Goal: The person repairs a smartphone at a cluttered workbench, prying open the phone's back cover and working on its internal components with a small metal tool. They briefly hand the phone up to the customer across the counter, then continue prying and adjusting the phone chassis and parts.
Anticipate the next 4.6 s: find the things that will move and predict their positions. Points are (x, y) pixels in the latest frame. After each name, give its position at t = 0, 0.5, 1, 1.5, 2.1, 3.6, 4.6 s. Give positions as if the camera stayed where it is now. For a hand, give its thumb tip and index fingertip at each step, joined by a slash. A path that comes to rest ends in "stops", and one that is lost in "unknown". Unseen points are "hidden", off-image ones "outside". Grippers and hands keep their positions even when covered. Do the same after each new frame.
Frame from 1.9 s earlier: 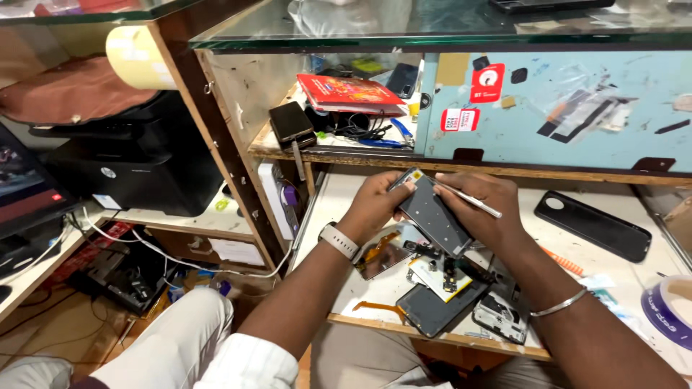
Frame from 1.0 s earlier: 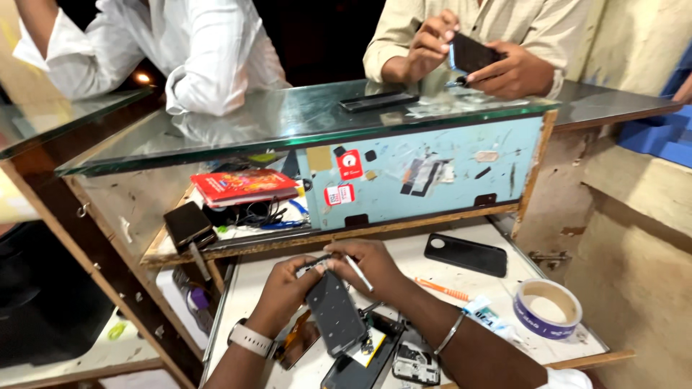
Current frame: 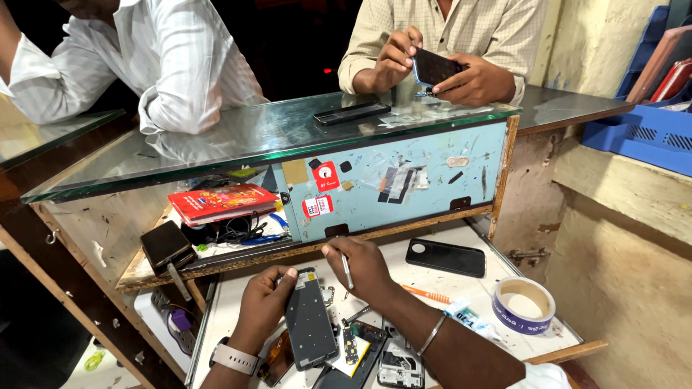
thin silver metal tool: (347, 270) (357, 259) (339, 287) (335, 289) (333, 299) (370, 132) (354, 294)
right hand: (324, 250)/(327, 249) (334, 237)/(343, 229) (313, 278)/(317, 263) (313, 278)/(314, 272) (310, 284)/(311, 278) (348, 127)/(390, 96) (327, 287)/(336, 261)

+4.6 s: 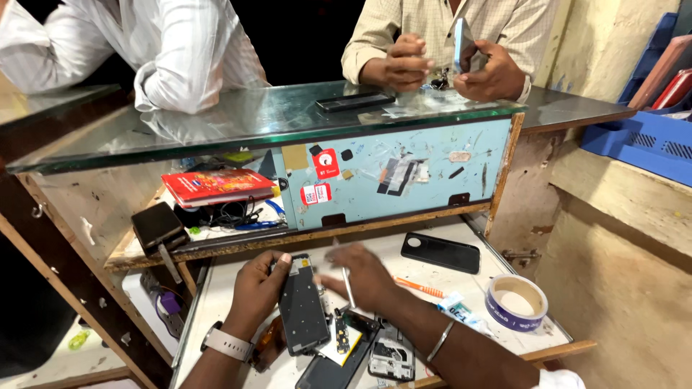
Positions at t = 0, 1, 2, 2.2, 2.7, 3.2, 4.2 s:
thin silver metal tool: (347, 283) (335, 280) (357, 271) (360, 269) (352, 273) (430, 139) (458, 96)
left hand: (288, 257)/(294, 266) (288, 254)/(297, 261) (310, 275)/(320, 280) (309, 274)/(321, 280) (310, 276)/(315, 281) stops
right hand: (320, 275)/(331, 250) (307, 270)/(315, 264) (327, 259)/(330, 267) (329, 253)/(336, 270) (327, 255)/(334, 249) (397, 128)/(439, 89) (416, 91)/(455, 62)

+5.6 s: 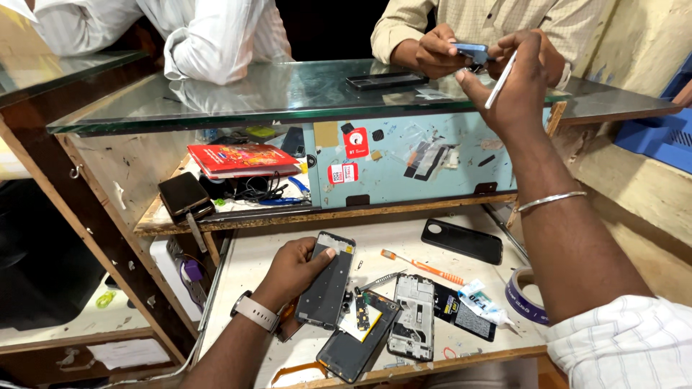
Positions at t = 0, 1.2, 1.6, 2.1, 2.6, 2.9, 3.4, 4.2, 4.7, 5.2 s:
grey phone display panel: (327, 281) (325, 273) (326, 281) (334, 277) (340, 276) (341, 268) (343, 268) (335, 266) stops
thin silver metal tool: (501, 79) (368, 239) (381, 258) (387, 256) (388, 257) (390, 247) (398, 243) (397, 242) (372, 264) (371, 267)
left hand: (333, 253)/(334, 259) (324, 242)/(332, 247) (321, 242)/(335, 255) (331, 259)/(340, 256) (334, 263)/(339, 263) (327, 255)/(334, 252) (327, 250)/(328, 245) (311, 235)/(317, 239) (315, 239)/(319, 238) (313, 240)/(317, 241)
right hand: (455, 73)/(501, 41) (352, 222)/(362, 195) (353, 244)/(360, 243) (359, 234)/(368, 244) (362, 236)/(364, 243) (364, 233)/(366, 242) (364, 231)/(365, 249) (374, 228)/(378, 223) (351, 262)/(355, 251) (350, 265)/(355, 256)

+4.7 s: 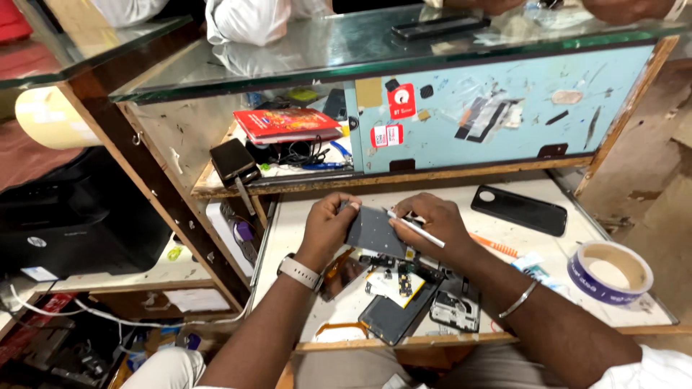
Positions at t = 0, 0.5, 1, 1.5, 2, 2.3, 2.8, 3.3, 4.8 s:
thin silver metal tool: (417, 229) (417, 232) (484, 182) (422, 221) (429, 215) (425, 219) (423, 220) (421, 219) (434, 218)
left hand: (359, 202)/(363, 201) (357, 203)/(361, 204) (358, 203)/(362, 205) (359, 199)/(364, 204) (363, 202)/(369, 213) (359, 203)/(365, 208) (357, 204)/(359, 196) (357, 204)/(361, 197) (361, 199)/(365, 214)
right hand: (395, 226)/(399, 215) (394, 229)/(399, 220) (452, 171)/(463, 155) (399, 215)/(400, 216) (401, 206)/(408, 211) (403, 207)/(402, 191) (404, 206)/(398, 191) (406, 203)/(399, 190) (405, 203)/(410, 213)

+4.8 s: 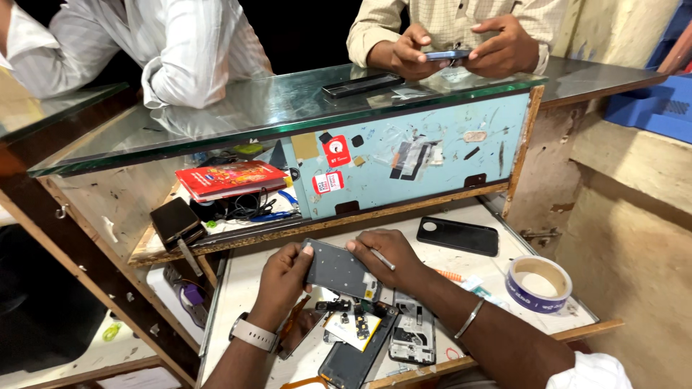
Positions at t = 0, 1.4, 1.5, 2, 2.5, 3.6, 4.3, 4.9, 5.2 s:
grey phone display panel: (341, 271) (330, 263) (330, 265) (332, 266) (344, 280) (339, 283) (352, 292) (316, 299) (317, 297)
thin silver metal tool: (381, 257) (372, 260) (374, 259) (374, 257) (369, 265) stops
left hand: (310, 247)/(316, 262) (293, 244)/(307, 254) (294, 244)/(308, 253) (298, 245)/(310, 257) (313, 250)/(321, 265) (311, 254)/(317, 269) (327, 274)/(337, 266) (312, 254)/(318, 250) (310, 252)/(315, 249)
right hand: (351, 246)/(358, 255) (349, 259)/(351, 252) (350, 259)/(352, 251) (348, 258)/(351, 252) (343, 265)/(345, 256) (341, 266)/(345, 258) (344, 259)/(347, 250) (342, 261)/(344, 252) (340, 262)/(342, 253)

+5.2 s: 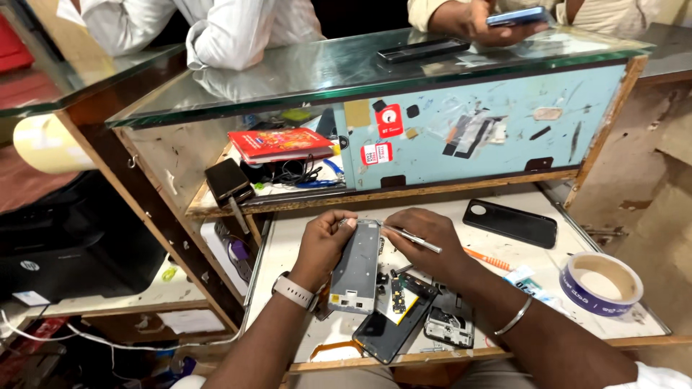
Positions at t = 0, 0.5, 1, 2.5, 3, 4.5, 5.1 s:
left hand: (354, 222)/(358, 219) (354, 221)/(359, 218) (354, 222)/(360, 219) (356, 224)/(363, 223) (362, 228)/(368, 235) (364, 230)/(372, 235) (365, 231)/(375, 238)

